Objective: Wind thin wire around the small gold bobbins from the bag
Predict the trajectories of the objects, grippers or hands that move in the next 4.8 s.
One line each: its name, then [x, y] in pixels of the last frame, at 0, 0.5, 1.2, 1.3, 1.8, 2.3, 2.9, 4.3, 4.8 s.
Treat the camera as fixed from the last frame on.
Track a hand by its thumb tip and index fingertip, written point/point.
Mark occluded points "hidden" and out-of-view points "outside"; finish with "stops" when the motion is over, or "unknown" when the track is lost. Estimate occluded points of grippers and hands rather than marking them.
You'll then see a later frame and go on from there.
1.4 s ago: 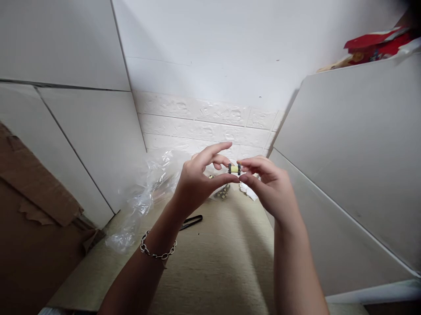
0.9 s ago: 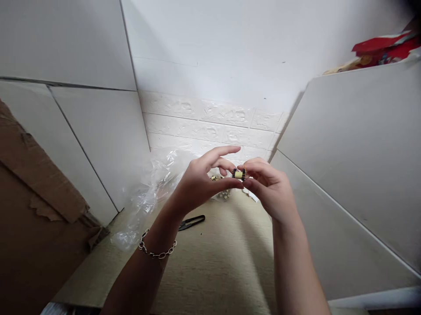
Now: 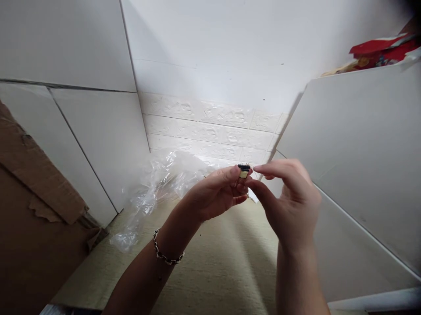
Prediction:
small black and yellow bobbin with wire leads: [243, 171] [245, 173] [246, 173] [244, 171] [240, 166] [242, 168] [221, 176] hidden hidden
left hand: [239, 167]/[246, 174] [244, 170]/[249, 177] [243, 169]/[247, 178] [237, 163]/[246, 177] [228, 157]/[247, 172] [235, 161]/[251, 175] [190, 170]/[182, 151] unknown
right hand: [249, 179]/[254, 172] [250, 181]/[250, 172] [249, 178]/[249, 173] [249, 176]/[250, 172] [240, 182]/[246, 166] [247, 174]/[247, 168] [225, 176]/[221, 173] outside unknown

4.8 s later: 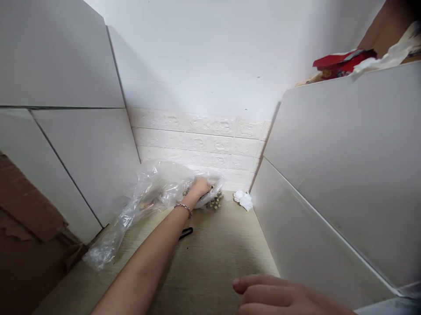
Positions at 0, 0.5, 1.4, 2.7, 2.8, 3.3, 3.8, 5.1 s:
left hand: [213, 186]/[211, 184] [206, 174]/[204, 175] [196, 165]/[198, 167] [194, 164]/[195, 167] [192, 162]/[193, 166] [183, 160]/[195, 162] [209, 185]/[209, 170] [209, 179]/[209, 173]

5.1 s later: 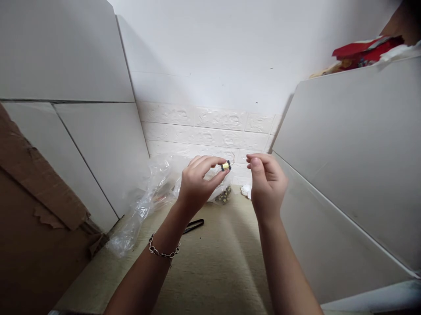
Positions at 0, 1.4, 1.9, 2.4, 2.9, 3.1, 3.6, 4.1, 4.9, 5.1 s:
small black and yellow bobbin with wire leads: [226, 166] hidden [220, 173] [211, 167] [224, 169] [222, 173] [216, 178] [216, 175] [222, 173] [224, 172]
left hand: [228, 170]/[228, 165] [231, 176]/[231, 170] [217, 164]/[216, 169] [199, 154]/[200, 160] [225, 179]/[222, 157] [222, 179]/[223, 171] [217, 181]/[217, 178] [215, 175]/[214, 176] [226, 176]/[222, 171] [230, 177]/[224, 171]
right hand: [253, 160]/[245, 160] [230, 175]/[230, 182] [219, 177]/[222, 173] [212, 177]/[211, 179] [231, 172]/[228, 183] [229, 176]/[226, 186] [226, 180]/[225, 190] [231, 174]/[230, 168] [233, 171]/[232, 173] [234, 169]/[232, 173]

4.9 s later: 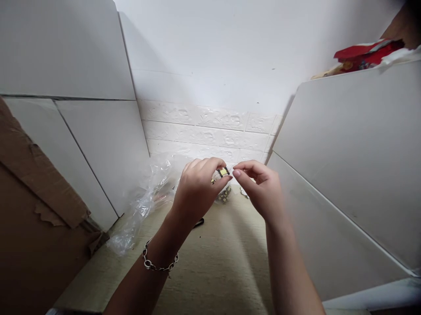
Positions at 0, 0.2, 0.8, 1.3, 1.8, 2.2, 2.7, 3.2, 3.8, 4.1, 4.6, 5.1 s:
left hand: [228, 175]/[224, 170] [232, 176]/[227, 170] [229, 173]/[227, 169] [230, 175]/[227, 171] [221, 169]/[220, 165] [228, 172]/[227, 168] [231, 174]/[228, 168] [232, 174]/[232, 170] [228, 171]/[227, 167] [229, 171]/[228, 168] [228, 171]/[225, 170] [227, 172]/[224, 169]
right hand: [235, 171]/[234, 172] [236, 168]/[234, 172] [235, 171]/[232, 173] [236, 170]/[233, 175] [239, 169]/[236, 172] [241, 162]/[236, 167] [241, 165]/[238, 165] [253, 160]/[247, 161] [239, 170]/[236, 174] [235, 170]/[232, 173] [234, 171]/[233, 176] [238, 170]/[237, 176]

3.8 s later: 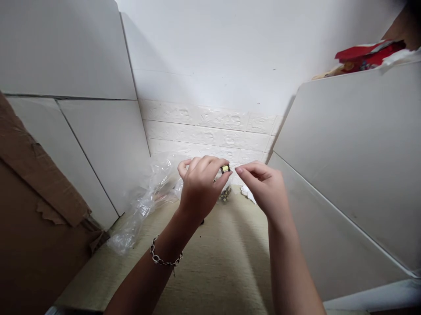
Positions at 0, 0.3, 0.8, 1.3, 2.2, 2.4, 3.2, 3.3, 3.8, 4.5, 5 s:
right hand: [239, 170]/[237, 174] [236, 170]/[233, 173] [235, 170]/[233, 176] [239, 169]/[237, 176] [233, 170]/[232, 175] [234, 170]/[232, 175] [234, 171]/[232, 168] [233, 171]/[232, 169] [237, 169]/[235, 176] [246, 166]/[245, 176] [237, 167]/[238, 175]

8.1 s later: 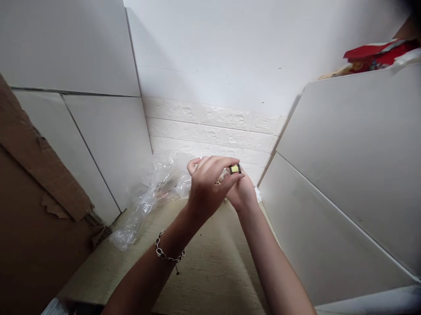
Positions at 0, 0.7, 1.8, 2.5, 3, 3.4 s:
small black and yellow bobbin with wire leads: [235, 169] [237, 168] [233, 170] [227, 168] [226, 166] [228, 169]
left hand: [240, 173]/[237, 165] [243, 185]/[232, 152] [234, 175]/[238, 168] [234, 173]/[229, 168] stops

